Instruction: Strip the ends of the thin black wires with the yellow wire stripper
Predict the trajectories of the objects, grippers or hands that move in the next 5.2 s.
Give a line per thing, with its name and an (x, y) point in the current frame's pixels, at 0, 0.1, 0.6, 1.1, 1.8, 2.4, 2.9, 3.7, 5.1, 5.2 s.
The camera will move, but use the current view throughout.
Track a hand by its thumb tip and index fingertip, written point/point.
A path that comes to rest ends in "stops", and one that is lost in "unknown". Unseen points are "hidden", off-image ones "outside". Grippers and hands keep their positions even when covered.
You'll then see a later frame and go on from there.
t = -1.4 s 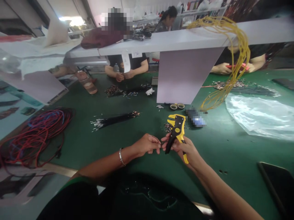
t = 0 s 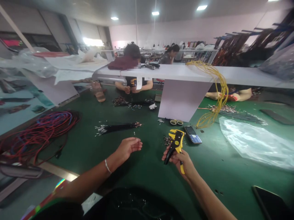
yellow and black wire stripper: (176, 144) (176, 144) (171, 147) (171, 147) (169, 148) (172, 147) (173, 146) (175, 145) stops
thin black wire: (136, 138) (133, 139) (129, 143) (128, 142) (129, 145) (135, 153) (129, 157) (134, 153) stops
left hand: (140, 140)/(140, 141) (138, 141)/(138, 143) (131, 144)/(131, 145) (130, 142)/(131, 143) (130, 147)/(132, 143) (150, 164)/(158, 160) (142, 159)/(148, 162) (152, 157)/(157, 160) (153, 153)/(157, 157) (153, 152)/(156, 156)
right hand: (173, 157)/(169, 150) (172, 158)/(168, 150) (168, 161)/(163, 153) (168, 162)/(162, 153) (167, 164)/(162, 155) (169, 163)/(163, 153) (170, 159)/(165, 151) (170, 159)/(166, 150) (172, 158)/(167, 149) (172, 158)/(168, 149)

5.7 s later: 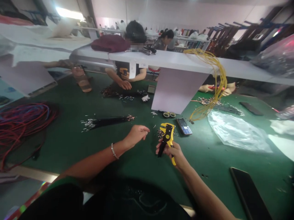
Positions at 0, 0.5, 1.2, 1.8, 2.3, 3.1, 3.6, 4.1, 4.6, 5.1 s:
yellow and black wire stripper: (167, 137) (169, 135) (166, 139) (167, 138) (166, 139) (164, 140) (162, 140) (160, 140) stops
thin black wire: (148, 131) (153, 133) (155, 136) (152, 132) (156, 136) (158, 139) (157, 138) stops
left hand: (146, 133)/(150, 132) (153, 132)/(154, 135) (154, 136)/(155, 139) (153, 132)/(153, 135) (156, 137)/(156, 139) (157, 140)/(159, 141) (156, 140)/(159, 143) (156, 140)/(156, 144) (157, 141)/(152, 144) (157, 140)/(157, 143)
right hand: (166, 152)/(161, 142) (168, 151)/(162, 139) (164, 153)/(160, 140) (164, 152)/(159, 140) (163, 152)/(159, 141) (161, 153)/(159, 144) (161, 154)/(159, 149) (161, 152)/(161, 148) stops

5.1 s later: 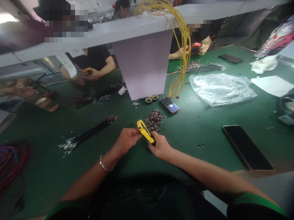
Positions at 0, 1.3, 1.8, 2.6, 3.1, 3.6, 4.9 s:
yellow and black wire stripper: (146, 133) (151, 129) (151, 130) (149, 135) stops
thin black wire: (140, 134) (132, 124) (131, 125) (130, 129) (129, 130) (127, 131) (130, 129)
left hand: (142, 135)/(143, 139) (134, 125)/(135, 125) (131, 126)/(135, 126) (132, 128)/(135, 131) (132, 130)/(135, 131) (132, 131)/(134, 132) (134, 129)/(136, 131)
right hand: (151, 143)/(151, 141) (152, 144)/(146, 135) (152, 146)/(145, 137) (152, 152)/(143, 143) (151, 153)/(142, 144) (150, 154)/(143, 147) (148, 151)/(149, 147)

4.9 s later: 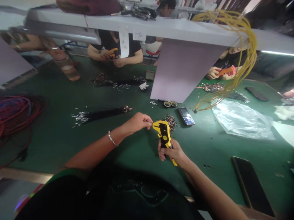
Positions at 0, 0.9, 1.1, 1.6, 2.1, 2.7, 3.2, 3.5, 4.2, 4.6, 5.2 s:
yellow and black wire stripper: (164, 137) (162, 138) (162, 139) (162, 137) (165, 136) (169, 134) (170, 133) (160, 139) (145, 154) (145, 154) (151, 154)
thin black wire: (152, 123) (146, 116) (146, 116) (146, 116) (146, 116) (148, 124) (136, 117) (137, 118) (134, 118) (144, 121) (163, 136)
left hand: (152, 125)/(152, 127) (173, 157)/(168, 147) (173, 154)/(168, 149) (172, 149)/(168, 148) (173, 148)/(168, 149) (152, 124)/(146, 130) (138, 107)/(138, 107) (128, 105)/(129, 106) (132, 118)/(133, 119) (145, 121)/(145, 124) (162, 139)/(161, 143)
right hand: (160, 150)/(161, 147) (155, 150)/(156, 144) (155, 151)/(156, 145) (155, 148)/(155, 141) (156, 147)/(158, 147) (161, 145)/(163, 142) (163, 144)/(163, 137) (161, 148)/(160, 138) (152, 156)/(148, 146) (152, 157)/(148, 148) (165, 140)/(165, 141)

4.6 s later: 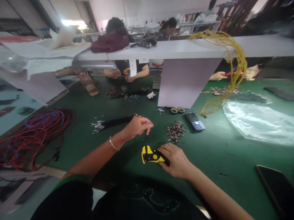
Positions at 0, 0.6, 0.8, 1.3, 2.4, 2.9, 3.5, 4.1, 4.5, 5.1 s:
thin black wire: (152, 126) (171, 140) (170, 140) (165, 138) (156, 131) (153, 128) (160, 143) (166, 142) (167, 140) (151, 126)
left hand: (153, 125)/(153, 128) (170, 143)/(169, 146) (168, 141)/(168, 144) (158, 137)/(158, 139) (144, 131)/(145, 133) (147, 130)/(147, 132) (155, 142)/(155, 145) (163, 146)/(166, 145) (164, 142)/(163, 145) (153, 125)/(153, 127)
right hand: (161, 161)/(158, 151) (173, 143)/(173, 144) (176, 141)/(177, 143) (178, 140)/(178, 142) (175, 142)/(171, 140) (159, 157)/(158, 146) (169, 145)/(168, 148) (169, 142)/(170, 149) (173, 138)/(175, 149) (162, 162)/(159, 152)

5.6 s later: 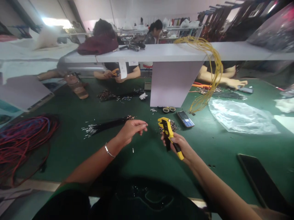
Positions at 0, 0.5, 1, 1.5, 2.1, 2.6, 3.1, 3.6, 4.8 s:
yellow and black wire stripper: (168, 133) (169, 135) (166, 138) (166, 140) (165, 142) (164, 142) (164, 143) (164, 144) (163, 140)
thin black wire: (144, 127) (152, 125) (150, 127) (152, 129) (153, 131) (153, 132) (152, 133) (151, 133) (151, 128)
left hand: (147, 125)/(147, 126) (152, 125)/(154, 126) (150, 126)/(152, 127) (151, 129)/(153, 131) (151, 132)/(155, 132) (151, 133)/(155, 133) (151, 133)/(154, 134) (151, 134)/(154, 135) (151, 128)/(152, 130)
right hand: (171, 140)/(163, 135) (171, 144)/(162, 135) (167, 153)/(158, 138) (166, 155)/(157, 139) (163, 154)/(156, 142) (162, 154)/(156, 144) (162, 154)/(157, 147) (160, 154)/(159, 152) (158, 150)/(161, 149)

